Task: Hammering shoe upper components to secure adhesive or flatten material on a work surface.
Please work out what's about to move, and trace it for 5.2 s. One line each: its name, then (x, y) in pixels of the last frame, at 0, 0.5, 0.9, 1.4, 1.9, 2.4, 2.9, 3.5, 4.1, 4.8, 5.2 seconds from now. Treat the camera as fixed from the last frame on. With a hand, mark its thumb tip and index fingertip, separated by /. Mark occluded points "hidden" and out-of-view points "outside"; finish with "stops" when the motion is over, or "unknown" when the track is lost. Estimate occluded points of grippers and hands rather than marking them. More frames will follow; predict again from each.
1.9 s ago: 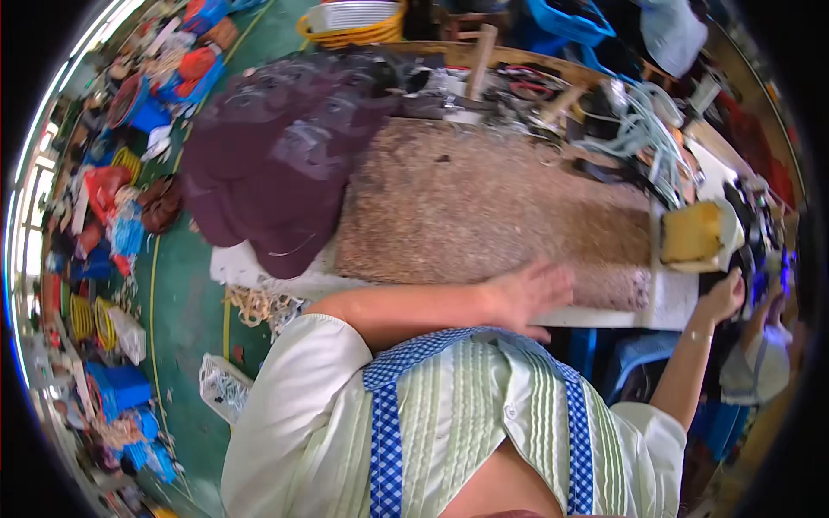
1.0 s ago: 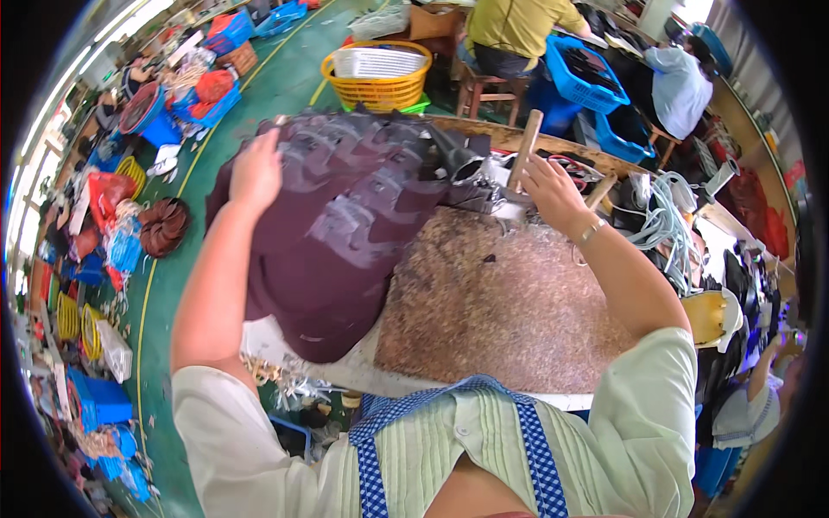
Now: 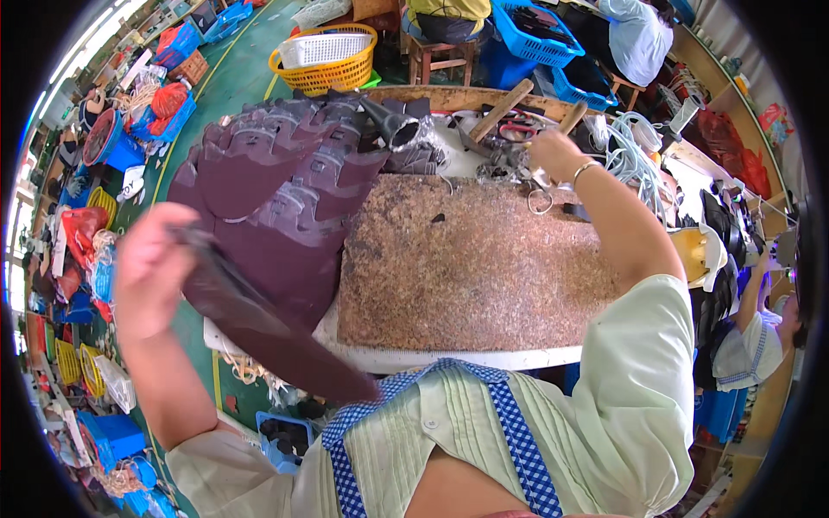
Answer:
wooden-handled cobbler's hammer: (565, 127) (582, 186) (534, 351) (530, 355) (531, 343) (523, 345) (521, 347) (515, 345) (515, 334) (518, 333) (510, 326)
maroon and black shoe upper: (266, 324) (474, 383) (460, 390) (454, 400) (451, 402) (450, 403) (446, 405) (448, 405) (449, 405) stops
left hand: (187, 255)/(190, 222) (463, 349)/(463, 336) (467, 331)/(481, 305) (466, 333)/(478, 324) (461, 340)/(475, 330) (462, 338)/(475, 326) (456, 336)/(470, 325) (458, 340)/(469, 329) (454, 341)/(465, 330) (449, 343)/(460, 332) (447, 341)/(453, 324)
right hand: (546, 165)/(546, 161) (579, 198)/(583, 190) (529, 367)/(529, 353) (516, 368)/(518, 352) (522, 351)/(521, 341) (517, 359)/(518, 339) (509, 361)/(515, 341) (508, 352)/(519, 339) (507, 347)/(517, 335) (508, 344)/(517, 327) (506, 345)/(514, 328)

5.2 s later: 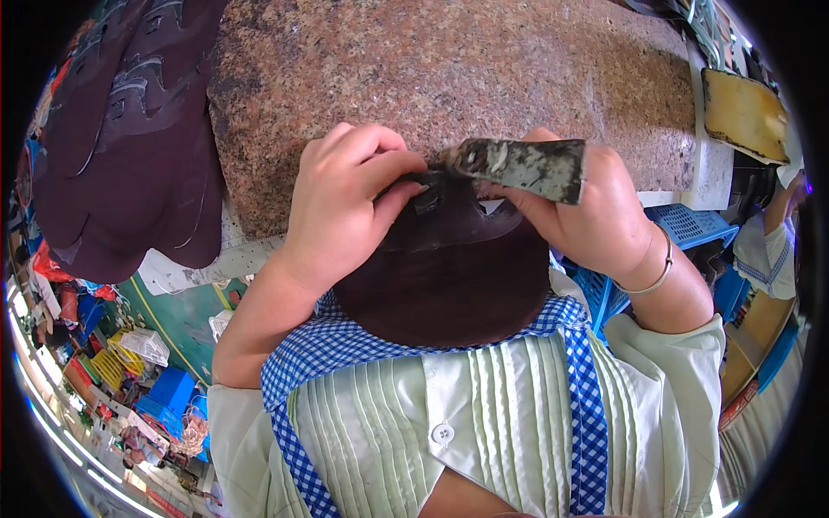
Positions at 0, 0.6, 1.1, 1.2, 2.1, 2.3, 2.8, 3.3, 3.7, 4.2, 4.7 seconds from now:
wooden-handled cobbler's hammer: (521, 167) (534, 181) (520, 177) (510, 163) (499, 196) (496, 188) (486, 178) (451, 185) (441, 215) (420, 187) (397, 196)
maroon and black shoe upper: (446, 271) (450, 270) (452, 273) (451, 273) (449, 279) (447, 278) (444, 280) (439, 281) stops
left hand: (411, 192)/(415, 164) (408, 195)/(417, 173) (411, 211)/(418, 175) (411, 211)/(419, 176) (409, 213)/(415, 185) (393, 206)/(400, 177) (393, 212)/(396, 186) (390, 213)/(390, 191) (389, 207)/(385, 192) (380, 208)/(371, 194) (387, 213)/(378, 203)
right hand: (514, 194)/(527, 167) (523, 199)/(529, 173) (515, 183)/(517, 155) (509, 185)/(515, 157) (505, 196)/(509, 167) (508, 193)/(510, 167) (499, 191)/(506, 167) (457, 196)/(479, 167) (454, 200)/(473, 173) (446, 201)/(466, 172) (413, 200)/(438, 163)

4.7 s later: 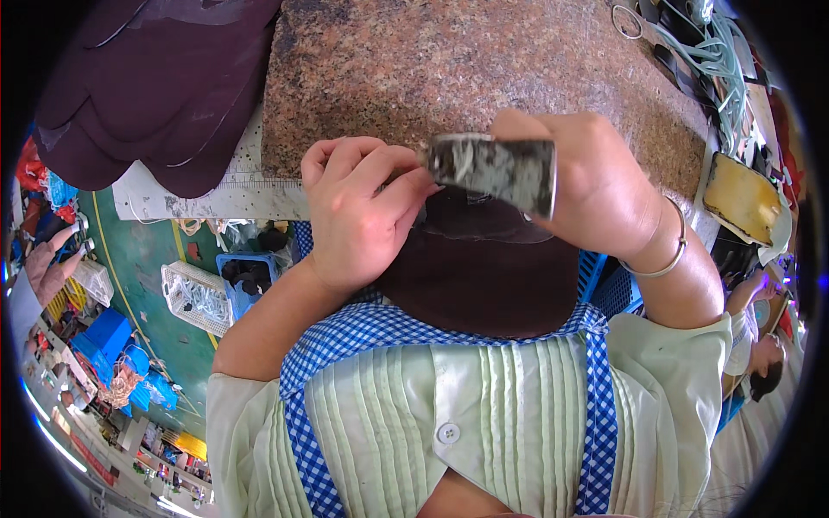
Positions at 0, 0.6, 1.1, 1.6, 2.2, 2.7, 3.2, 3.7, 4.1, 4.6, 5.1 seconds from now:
wooden-handled cobbler's hammer: (495, 170) (475, 199) (506, 200) (470, 218) (643, 141) (644, 158) stops
maroon and black shoe upper: (479, 268) (482, 275) (487, 271) (486, 282) (499, 256) (477, 252) (443, 176) stops
white tape strip with tan backing: hidden hidden hidden hidden hidden hidden hidden (217, 299) (225, 341) (197, 300) (378, 274)
tangle of tan tape strips: hidden hidden hidden hidden (188, 220) (188, 220) (176, 213) (156, 310) (179, 342) (169, 340) (211, 244)
left hand: (422, 192)/(422, 178) (417, 196)/(415, 184) (420, 213)/(418, 204) (411, 212)/(403, 208) (463, 197)/(458, 162) (440, 240)/(413, 218) (219, 200)/(215, 202) (229, 301)/(236, 300) (220, 359)/(224, 355) (117, 366)/(114, 350) (160, 225)/(111, 211)
right hand: (478, 182)/(513, 156) (487, 191)/(509, 172) (496, 196)/(518, 175) (475, 206)/(501, 188) (629, 133)/(645, 114) (504, 199)/(501, 163) (551, 68)/(546, 26) (314, 202)/(244, 167) (240, 327)/(228, 321) (301, 34)/(277, 78) (584, 92)/(482, 80)

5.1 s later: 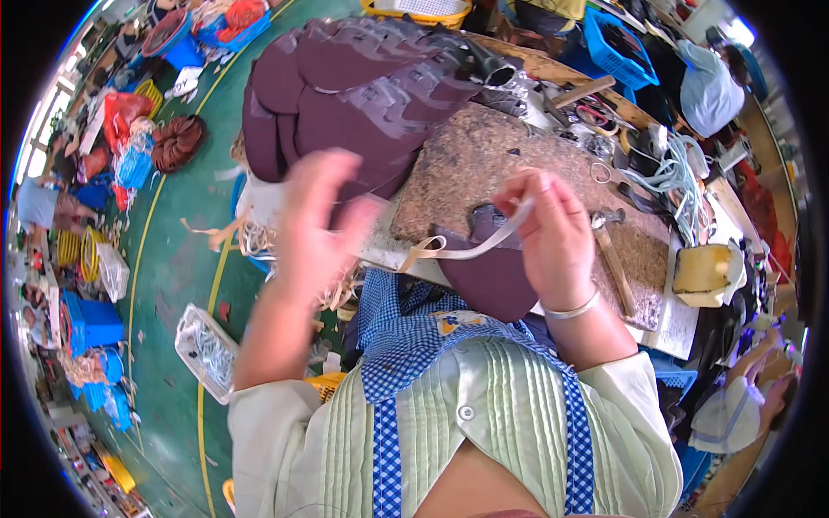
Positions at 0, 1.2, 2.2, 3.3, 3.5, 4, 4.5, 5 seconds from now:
white tape strip with tan backing: (477, 247) (493, 235) (495, 213) (473, 228) (477, 226) (485, 223) (493, 220) (499, 213)
left hand: (347, 208)/(333, 177) (480, 238)/(484, 228) (469, 219)/(462, 226) (467, 230)/(459, 233) (394, 213)/(391, 229) (390, 225)/(370, 214) (486, 215)/(476, 202) (482, 204)/(479, 190)
right hand: (542, 180)/(519, 179) (502, 237)/(500, 218) (517, 213)/(524, 210) (498, 253)/(507, 239) (510, 258)/(523, 221) (519, 249)/(522, 222) (518, 238)/(546, 202) (501, 264)/(499, 231)

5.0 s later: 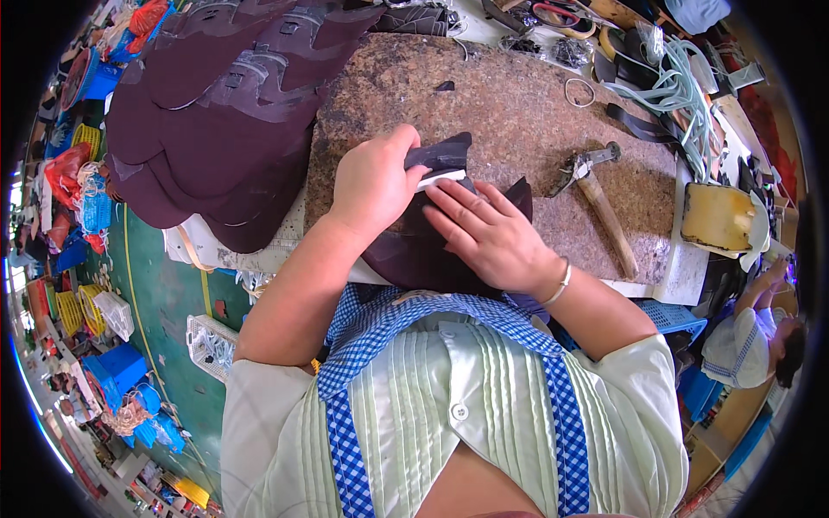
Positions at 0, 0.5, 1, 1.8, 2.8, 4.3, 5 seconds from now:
maroon and black shoe upper: (434, 238) (454, 240) (455, 240) (454, 247) (444, 270) (451, 260) (440, 274)
left hand: (419, 167)/(410, 151) (423, 231)/(424, 222) (426, 233)/(425, 227) (453, 227)/(428, 213) (419, 239)/(411, 203) (438, 236)/(414, 187) (423, 224)/(420, 214)
right hand: (454, 247)/(442, 208) (484, 240)/(480, 218) (479, 234)/(470, 216) (458, 199)/(467, 177) (468, 255)/(462, 225) (501, 182)/(482, 176) (466, 219)/(462, 218)

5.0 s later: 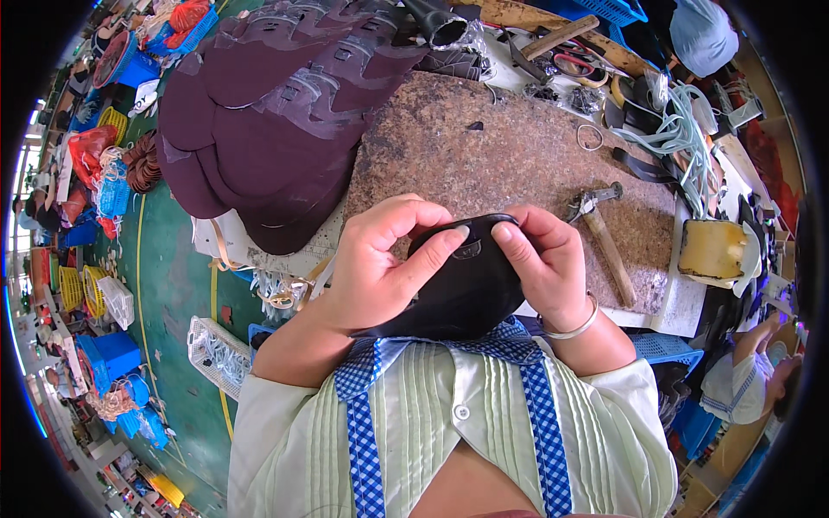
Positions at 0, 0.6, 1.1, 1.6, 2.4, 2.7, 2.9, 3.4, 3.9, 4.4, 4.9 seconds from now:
maroon and black shoe upper: (461, 282) (458, 281) (579, 92) (533, 111) stops
maroon and black shoe upper: (259, 65) (259, 65) (259, 65) (266, 73) (322, 111) (347, 177) (294, 144) (288, 133) (293, 141) stops
maroon and black shoe upper: hidden hidden hidden hidden (402, 132) (471, 155) (435, 207) (452, 292) (443, 328) (460, 337) (462, 312)
left hand: (453, 234)/(451, 226) (447, 249)/(451, 233) (330, 96)/(316, 70) (259, 36)/(252, 17) (286, 71)/(264, 58) (281, 86)/(281, 77) (231, 87)/(234, 78) (264, 94)/(258, 49) (398, 134)/(410, 160) (482, 271)/(489, 262) (477, 251)/(493, 243)
right hand: (488, 234)/(484, 233) (487, 233)/(480, 229) (559, 130)/(567, 105) (531, 219)/(545, 211) (465, 219)/(514, 104) (421, 190)/(395, 161) (479, 198)/(447, 187) (515, 283)/(492, 260) (490, 315)/(475, 292) (492, 296)/(505, 264) (589, 229)/(606, 213)

